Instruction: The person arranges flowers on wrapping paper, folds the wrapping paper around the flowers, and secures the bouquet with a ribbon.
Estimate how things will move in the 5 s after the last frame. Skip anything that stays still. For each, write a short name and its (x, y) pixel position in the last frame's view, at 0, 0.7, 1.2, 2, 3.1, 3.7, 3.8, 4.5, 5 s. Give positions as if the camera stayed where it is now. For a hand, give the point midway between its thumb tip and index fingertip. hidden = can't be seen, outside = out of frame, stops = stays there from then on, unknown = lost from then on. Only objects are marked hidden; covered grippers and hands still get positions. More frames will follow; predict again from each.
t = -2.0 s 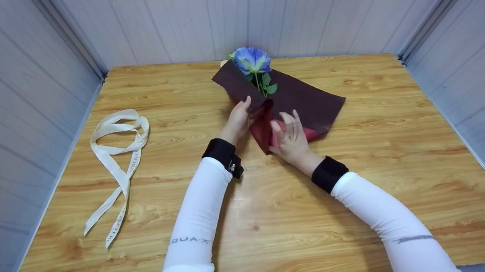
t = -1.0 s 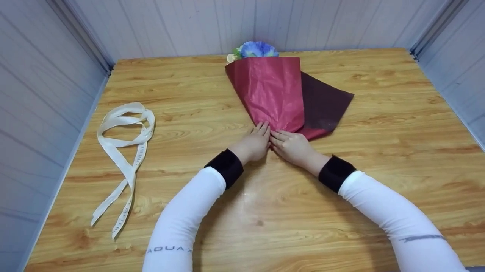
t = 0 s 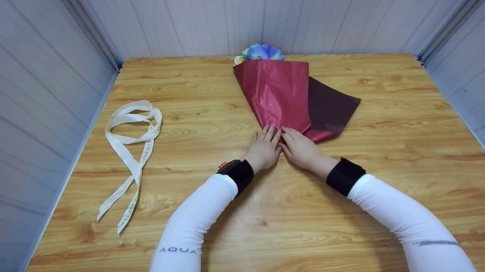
dark red wrapping paper: (286, 100) (285, 112) (284, 113) (286, 121) stops
left hand: (279, 136) (275, 152) (273, 151) (264, 141) (254, 117) (268, 129) (269, 125) (265, 130) (272, 152)
right hand: (279, 137) (272, 145) (272, 143) (268, 153) (264, 150) (264, 150) (265, 150) (266, 149) (263, 136)

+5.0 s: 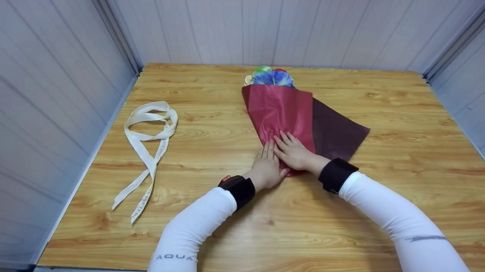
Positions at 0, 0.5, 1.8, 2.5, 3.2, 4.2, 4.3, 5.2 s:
dark red wrapping paper: (293, 125) (291, 125) (293, 126) (292, 124) (291, 126) (292, 126) (291, 126) (278, 120)
left hand: (281, 156) (286, 159) (288, 161) (284, 164) (290, 162) stops
right hand: (273, 140) (268, 129) (265, 117) (274, 153) (322, 153) (341, 144) (340, 148) (294, 157)

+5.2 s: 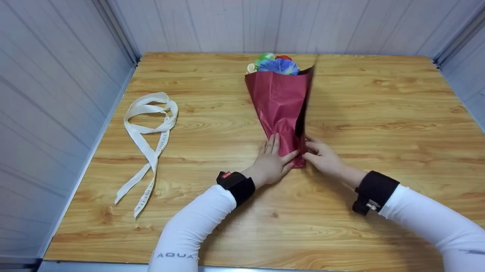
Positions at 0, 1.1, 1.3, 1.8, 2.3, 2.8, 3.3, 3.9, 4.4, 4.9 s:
dark red wrapping paper: (282, 110) (270, 112) stops
left hand: (293, 155) (289, 159) (291, 165) (287, 143) (287, 146) (289, 149) (289, 149) (292, 148) stops
right hand: (299, 148) (283, 140) (284, 143) (286, 139) (283, 145) (284, 142) (282, 137) (280, 126) (267, 124) (265, 123)

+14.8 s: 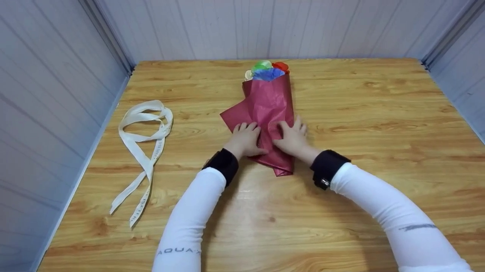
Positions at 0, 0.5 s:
dark red wrapping paper: (267, 122) (277, 122)
right hand: (271, 133) (274, 147)

